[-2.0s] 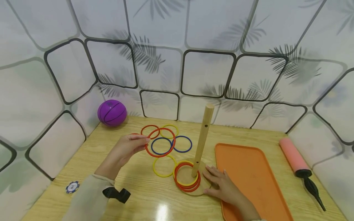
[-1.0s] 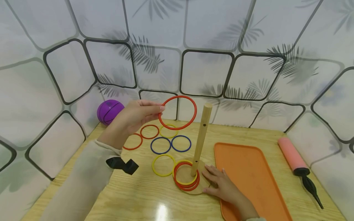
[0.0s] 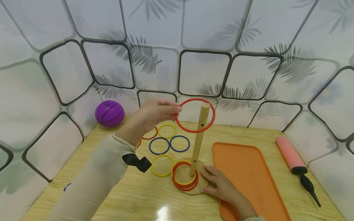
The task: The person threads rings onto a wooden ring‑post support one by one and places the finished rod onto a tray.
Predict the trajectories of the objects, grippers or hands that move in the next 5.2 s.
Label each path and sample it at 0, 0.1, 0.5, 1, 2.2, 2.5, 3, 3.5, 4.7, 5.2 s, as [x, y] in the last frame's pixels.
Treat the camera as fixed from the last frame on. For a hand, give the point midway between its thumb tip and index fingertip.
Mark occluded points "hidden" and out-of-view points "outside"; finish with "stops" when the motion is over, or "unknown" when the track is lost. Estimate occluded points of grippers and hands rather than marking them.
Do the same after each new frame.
red plastic ring: [195, 115] [195, 120] [192, 135] [187, 150] [184, 170] [184, 170] [185, 174] stops
left hand: [181, 109] [181, 112] [180, 127] [176, 144] [175, 164] [175, 165] [168, 163] [151, 156] [155, 159] [152, 160]

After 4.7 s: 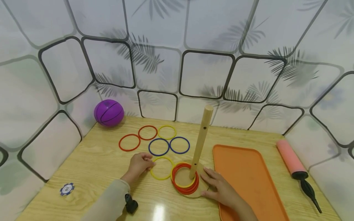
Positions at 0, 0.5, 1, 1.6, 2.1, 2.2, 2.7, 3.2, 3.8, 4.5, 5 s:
yellow plastic ring: [161, 168] [158, 172] [153, 171] [156, 154] [160, 147] [161, 143] [169, 131] [185, 117] [199, 121] [201, 125] [197, 141]
left hand: [154, 160] [151, 162] [146, 159] [147, 145] [149, 137] [150, 134] [155, 123] [167, 109] [181, 112] [186, 115] [184, 131]

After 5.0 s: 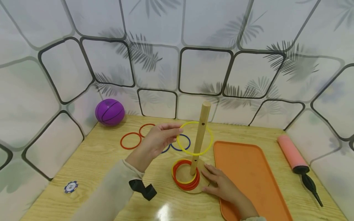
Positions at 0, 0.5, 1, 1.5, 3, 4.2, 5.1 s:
yellow plastic ring: [195, 138] [189, 156] [187, 168] [185, 170] stops
left hand: [182, 128] [179, 146] [179, 157] [177, 161] [139, 144] [138, 150] [134, 149]

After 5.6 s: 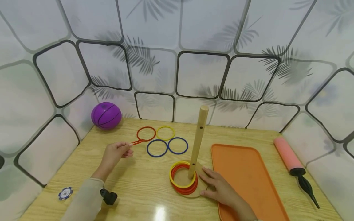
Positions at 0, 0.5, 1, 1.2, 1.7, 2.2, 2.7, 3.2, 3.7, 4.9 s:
red plastic ring: [133, 144] [132, 147] [130, 149] [129, 149] [142, 144] [157, 131] [174, 112] [193, 111] [192, 134] [183, 168]
left hand: [132, 145] [129, 145] [124, 147] [124, 147] [134, 141] [142, 129] [153, 109] [173, 105] [178, 129] [173, 162]

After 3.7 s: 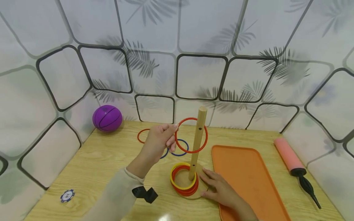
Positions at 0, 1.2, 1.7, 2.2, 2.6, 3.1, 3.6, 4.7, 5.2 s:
red plastic ring: [191, 135] [183, 169] [184, 173] [188, 168] stops
left hand: [177, 130] [173, 163] [169, 165] [161, 157] [157, 150] [158, 151] [160, 156] [159, 160] [156, 162]

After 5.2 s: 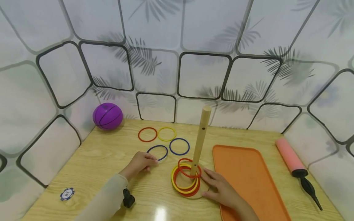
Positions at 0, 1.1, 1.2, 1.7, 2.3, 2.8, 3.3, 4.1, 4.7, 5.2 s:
blue plastic ring: [157, 153] [154, 160] [153, 161] [151, 155] [164, 134] [181, 119] [194, 115] [193, 140] [187, 160] [186, 168]
left hand: [157, 161] [148, 150] [148, 150] [148, 144] [158, 121] [171, 106] [183, 104] [184, 127] [181, 148] [180, 156]

